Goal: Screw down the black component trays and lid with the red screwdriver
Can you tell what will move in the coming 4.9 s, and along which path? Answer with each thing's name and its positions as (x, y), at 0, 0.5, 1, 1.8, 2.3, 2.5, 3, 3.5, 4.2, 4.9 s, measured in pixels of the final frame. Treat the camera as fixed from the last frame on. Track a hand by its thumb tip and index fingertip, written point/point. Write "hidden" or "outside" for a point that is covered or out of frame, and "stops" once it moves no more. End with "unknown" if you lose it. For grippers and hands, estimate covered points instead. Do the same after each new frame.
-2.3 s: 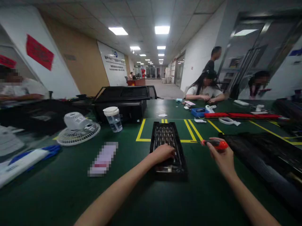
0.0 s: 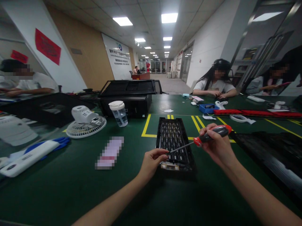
red and black screwdriver: (210, 134) (209, 135) (210, 136) (211, 142) (214, 136) (211, 134) (200, 132) (194, 133) (192, 134) (192, 136)
small screw: (168, 153) (169, 153) (169, 153) (168, 154) (177, 150) (183, 151) hidden hidden hidden hidden
left hand: (167, 156)/(168, 153) (167, 156)/(168, 153) (167, 156)/(167, 153) (165, 153)/(165, 146) (157, 152)/(157, 141) (158, 152)/(158, 141) (159, 152)/(159, 140) stops
right hand: (206, 131)/(209, 131) (205, 132)/(208, 131) (206, 134)/(209, 132) (205, 138)/(209, 136) (207, 132)/(210, 131) (204, 129)/(208, 129) (190, 130)/(197, 129) (185, 132)/(191, 131) (183, 134)/(189, 132) (187, 134)/(188, 132)

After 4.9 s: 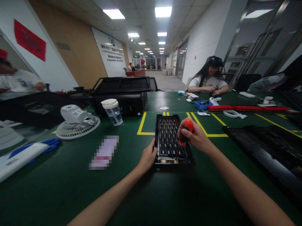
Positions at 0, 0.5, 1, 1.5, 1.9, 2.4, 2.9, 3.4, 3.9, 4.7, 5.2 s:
right hand: (181, 129)/(181, 128) (185, 129)/(177, 120) (184, 128)/(182, 111) (189, 123)/(183, 119) (188, 123)/(182, 118) (187, 126)/(182, 120) (186, 129)/(183, 122) (186, 129)/(185, 123) (185, 129)/(188, 124) (184, 129)/(190, 125) (185, 127)/(193, 126)

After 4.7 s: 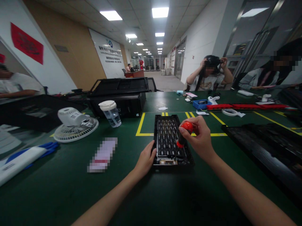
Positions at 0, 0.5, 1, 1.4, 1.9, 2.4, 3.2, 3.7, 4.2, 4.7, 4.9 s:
red and black screwdriver: (184, 134) (186, 134) (186, 134) (182, 131) (175, 135) (179, 135) (181, 136) (182, 136) stops
right hand: (181, 130)/(186, 125) (181, 128)/(190, 127) (182, 126)/(184, 120) (175, 126)/(177, 124) (176, 122)/(169, 129) (183, 125)/(176, 127) (186, 128)/(180, 128) (187, 127)/(182, 126) (186, 127)/(184, 125) stops

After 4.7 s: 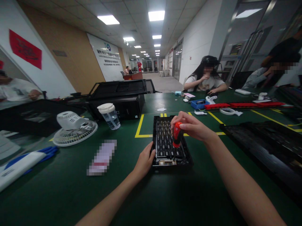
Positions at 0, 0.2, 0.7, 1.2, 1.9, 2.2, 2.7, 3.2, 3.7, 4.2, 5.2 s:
right hand: (180, 126)/(180, 123) (179, 126)/(180, 123) (178, 125)/(180, 123) (176, 126)/(180, 125) (173, 126)/(180, 126) (173, 125)/(180, 126) (171, 125)/(178, 126) (171, 124)/(179, 126) (171, 123)/(180, 125) (169, 124)/(178, 124) (168, 125)/(170, 125)

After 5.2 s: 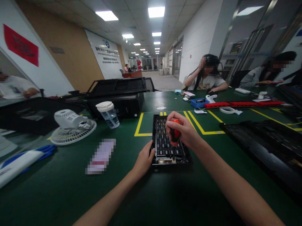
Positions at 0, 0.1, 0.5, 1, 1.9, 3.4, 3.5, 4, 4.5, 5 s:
red and black screwdriver: (175, 132) (175, 132) (176, 132) (177, 132) (180, 134) stops
right hand: (168, 123)/(170, 124) (168, 123)/(171, 126) (176, 119)/(172, 126) (177, 120)/(173, 125) (181, 123)/(177, 126) (179, 125)/(184, 128) (179, 125)/(184, 128) (179, 124)/(183, 128) (178, 123)/(186, 128) (178, 122)/(187, 126)

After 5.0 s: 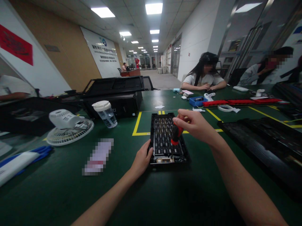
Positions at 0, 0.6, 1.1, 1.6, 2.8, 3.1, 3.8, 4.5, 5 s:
right hand: (174, 120)/(183, 125) (173, 119)/(185, 124) (172, 117)/(184, 125) (174, 116)/(182, 124) (171, 121)/(172, 130) (174, 116)/(176, 131) (174, 122)/(171, 129) (176, 120)/(173, 125) (177, 120)/(176, 122)

